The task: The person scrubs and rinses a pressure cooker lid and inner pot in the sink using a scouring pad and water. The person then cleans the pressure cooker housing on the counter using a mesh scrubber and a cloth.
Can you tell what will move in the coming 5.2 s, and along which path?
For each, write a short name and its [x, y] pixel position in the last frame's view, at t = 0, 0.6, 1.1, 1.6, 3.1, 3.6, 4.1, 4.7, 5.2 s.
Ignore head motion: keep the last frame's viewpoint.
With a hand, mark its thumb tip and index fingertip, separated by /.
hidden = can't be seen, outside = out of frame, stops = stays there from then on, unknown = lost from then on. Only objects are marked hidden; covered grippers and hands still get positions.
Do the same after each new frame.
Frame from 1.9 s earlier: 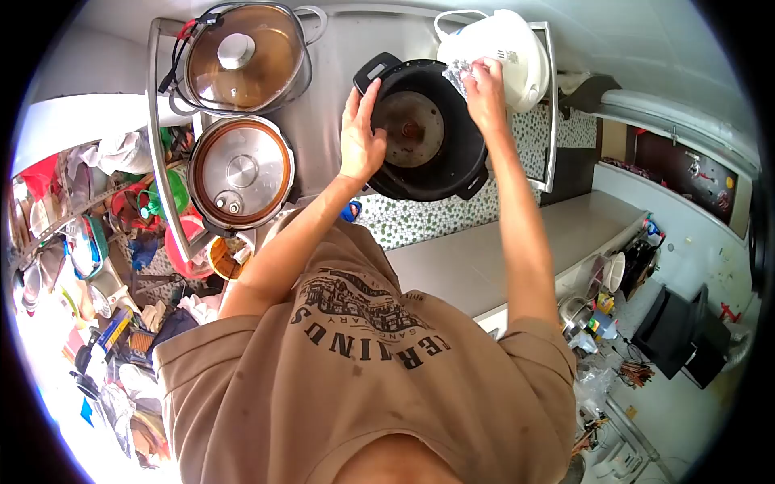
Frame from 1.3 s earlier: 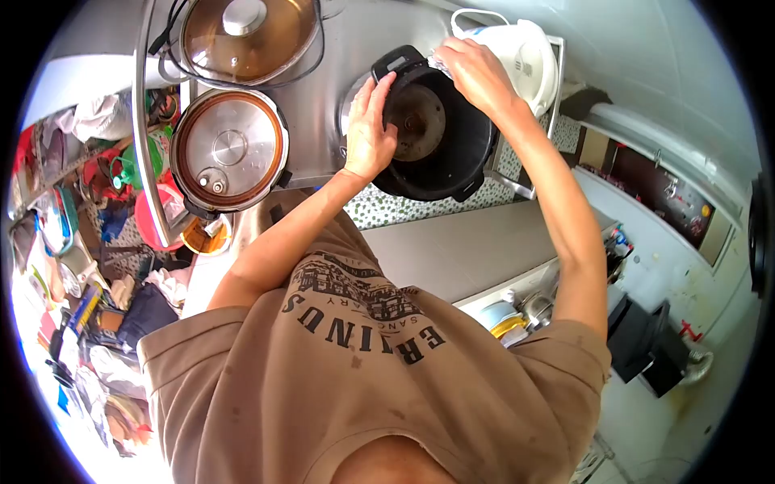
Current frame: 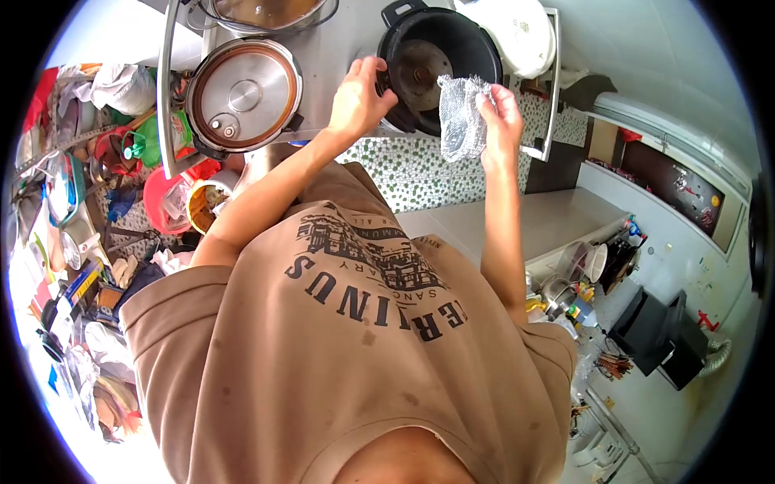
black and steel pressure cooker housing: [437, 70] [438, 86] stops
silver mesh scrubber: [463, 117] [454, 207] [466, 216] [396, 78] [425, 254] [430, 239] [422, 255] [417, 270] [454, 219]
left hand: [388, 91]/[383, 67] [389, 86]/[385, 82] [410, 192]/[427, 189] [331, 135]/[338, 131] [327, 90]/[329, 87] [432, 150]/[442, 146] [439, 158]/[449, 156] [426, 138]/[433, 141] [432, 150]/[458, 150]
right hand: [478, 96]/[484, 87] [475, 195]/[479, 186] [479, 206]/[487, 197] [380, 113]/[378, 90] [437, 249]/[442, 242] [444, 238]/[446, 229] [434, 257]/[438, 250] [428, 275]/[430, 269] [465, 224]/[470, 216]

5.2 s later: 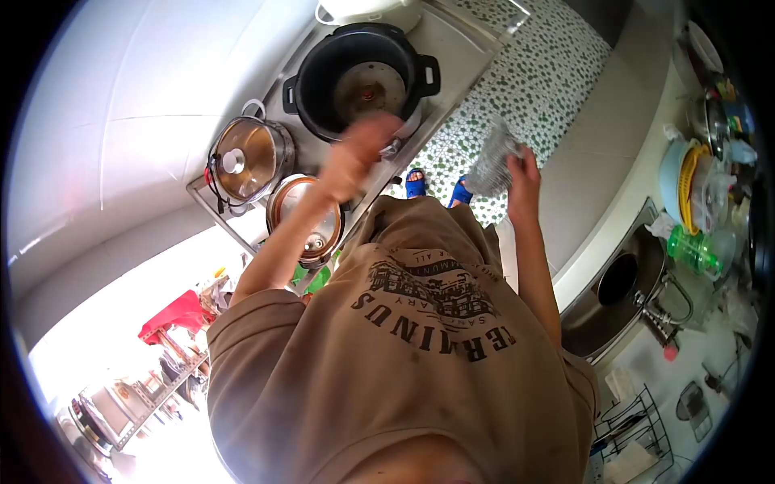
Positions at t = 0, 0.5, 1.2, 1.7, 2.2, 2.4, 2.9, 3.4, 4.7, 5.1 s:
black and steel pressure cooker housing: [361, 85] [362, 86] [413, 86] [430, 97] [429, 101] [422, 103] [640, 250] [627, 341] [646, 296] [639, 284]
silver mesh scrubber: [494, 161] [466, 118] [499, 129] [516, 136] [474, 144] [475, 143] hidden hidden [643, 361] [647, 311]
left hand: [378, 152]/[389, 130] [313, 85]/[301, 80] [453, 102]/[442, 84] [481, 122]/[477, 111] [337, 101]/[342, 98] [356, 100]/[369, 103] [642, 159]/[637, 168] [674, 347]/[680, 320] [652, 254]/[636, 262] [619, 243]/[611, 256]
right hand: [507, 156]/[508, 143] [476, 104]/[475, 95] [515, 117]/[518, 110] [526, 108]/[513, 105] [473, 102]/[474, 101] [463, 120]/[484, 115] [640, 350]/[649, 326] [598, 369]/[605, 350] [669, 337]/[665, 333] [653, 295]/[652, 298]

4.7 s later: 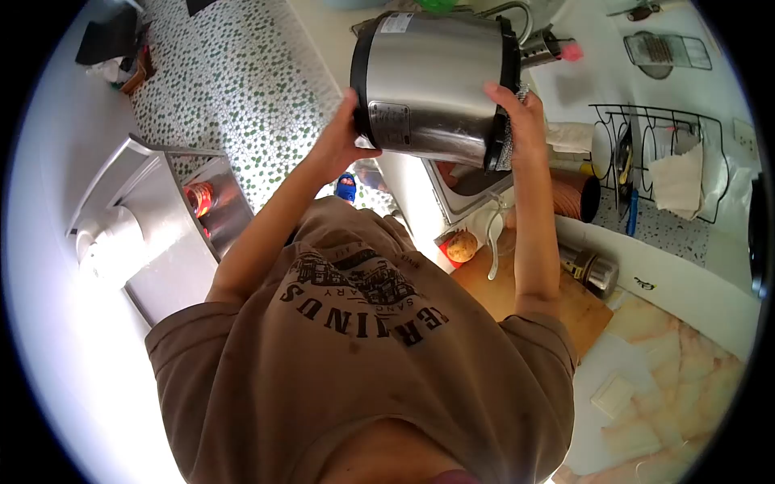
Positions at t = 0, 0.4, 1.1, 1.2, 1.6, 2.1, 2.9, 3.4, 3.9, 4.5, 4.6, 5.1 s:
black and steel pressure cooker housing: [436, 88] [422, 90] [427, 88] [428, 89] [422, 88] [418, 87] [411, 101] [428, 86] [431, 96] stops
silver mesh scrubber: [509, 143] [431, 113] [428, 133] [434, 133] [452, 59] [407, 57] [339, 61] [397, 44] [438, 58] [494, 118] [509, 101] [438, 103]
left hand: [347, 88]/[374, 98] [344, 117]/[368, 122] [363, 71]/[354, 42] [372, 82]/[353, 47] [378, 89]/[345, 52] [385, 105]/[336, 65] [384, 107]/[338, 79] [379, 82]/[343, 31] [378, 60]/[374, 24] [381, 59]/[377, 24] [381, 59]/[377, 23] [379, 61]/[391, 29]
right hand: [490, 86]/[490, 83] [400, 105]/[422, 94] [359, 123]/[382, 104] [370, 121]/[390, 98] [448, 21]/[456, 10] [371, 28]/[377, 18] [351, 61]/[339, 57] [395, 26]/[392, 16] [458, 38]/[454, 24] [523, 125]/[529, 124] [532, 117]/[541, 104] [463, 126]/[455, 107]

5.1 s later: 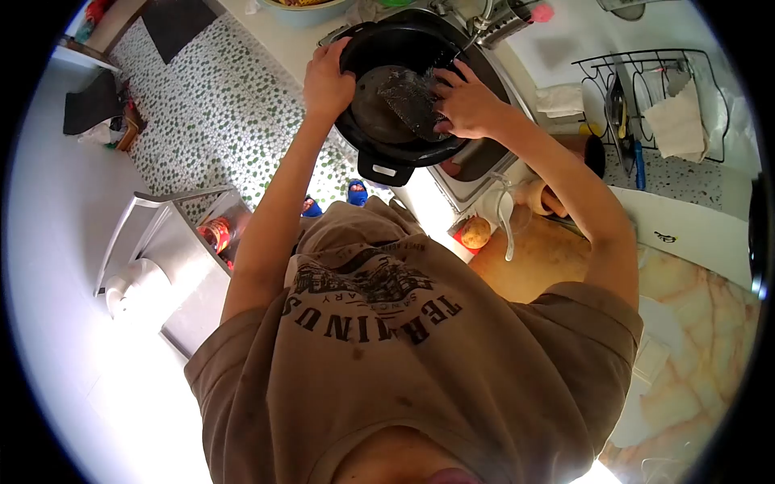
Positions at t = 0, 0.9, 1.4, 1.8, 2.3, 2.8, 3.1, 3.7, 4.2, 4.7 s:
silver mesh scrubber: [414, 99] [470, 27] [421, 76] [413, 117] [404, 132] [380, 83] [389, 86] [367, 100] [380, 95] [357, 81]
left hand: [345, 74]/[348, 40] [343, 74]/[348, 40] [343, 72]/[348, 39] [348, 68]/[340, 43] [352, 54]/[347, 42] [353, 54]/[347, 43] [351, 54]/[345, 42] [349, 54]/[344, 43] [351, 56]/[347, 44] [344, 50]/[346, 44]
right hand: [444, 117]/[432, 99] [493, 21]/[483, 10] [433, 94]/[415, 89] [388, 137]/[404, 141] [396, 150]/[387, 141] [379, 83]/[375, 75] [376, 98]/[367, 88] [354, 108]/[354, 90] [390, 97]/[383, 69] [356, 75]/[354, 64]

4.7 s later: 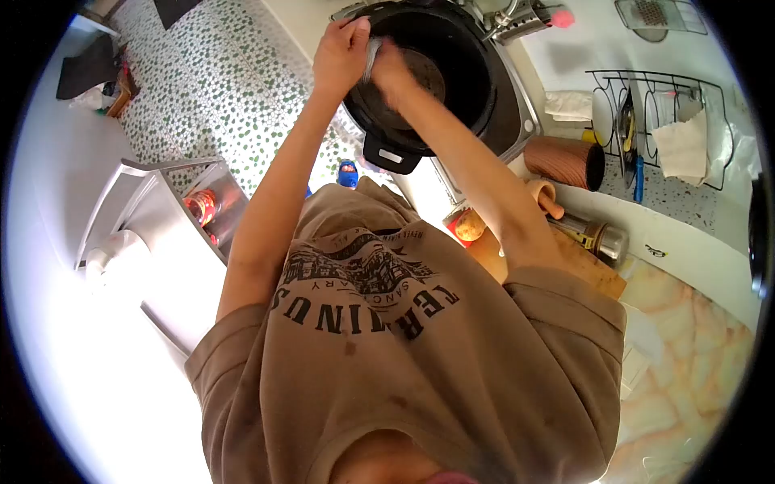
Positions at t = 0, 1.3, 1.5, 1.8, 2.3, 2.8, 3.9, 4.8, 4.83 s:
black and steel pressure cooker housing: [419, 80] [418, 86] [417, 83] [421, 81] [391, 87] [382, 93] [350, 107] [179, 328] [178, 327]
silver mesh scrubber: [372, 58] [441, 45] [467, 136] [364, 112] [396, 89] [371, 119] [456, 29] [171, 295] [170, 297]
left hand: [367, 24]/[367, 19] [364, 47]/[368, 16] [363, 47]/[364, 15] [374, 40]/[365, 17] [335, 107]/[322, 83] [393, 163]/[400, 158] [279, 176]/[296, 174] [176, 373]/[186, 365] [175, 373]/[185, 366]
right hand: [372, 52]/[370, 41] [458, 53]/[458, 53] [458, 116]/[456, 111] [381, 112]/[382, 99] [399, 80]/[386, 56] [367, 112]/[346, 100] [444, 18]/[425, 17] [157, 287]/[151, 287] [157, 289]/[152, 287]

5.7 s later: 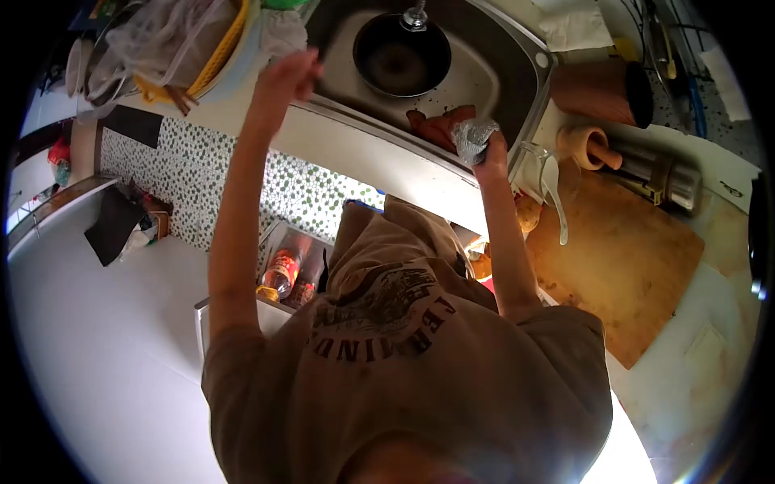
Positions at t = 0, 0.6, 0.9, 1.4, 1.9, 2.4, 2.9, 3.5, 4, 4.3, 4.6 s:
silver mesh scrubber: [472, 139] [457, 113] [448, 100] [398, 84] [385, 91] [434, 86] [487, 83] stops
dark round inner pot: [402, 54] [402, 54] [402, 54] [406, 52] [401, 57] [398, 53] [390, 43] [385, 43] [414, 26] [384, 41] [372, 51]
orange cloth: [436, 126] [436, 126] [436, 126] [436, 126] [436, 126] [436, 126] [441, 112] [477, 114] [486, 122] [477, 113] [466, 97]

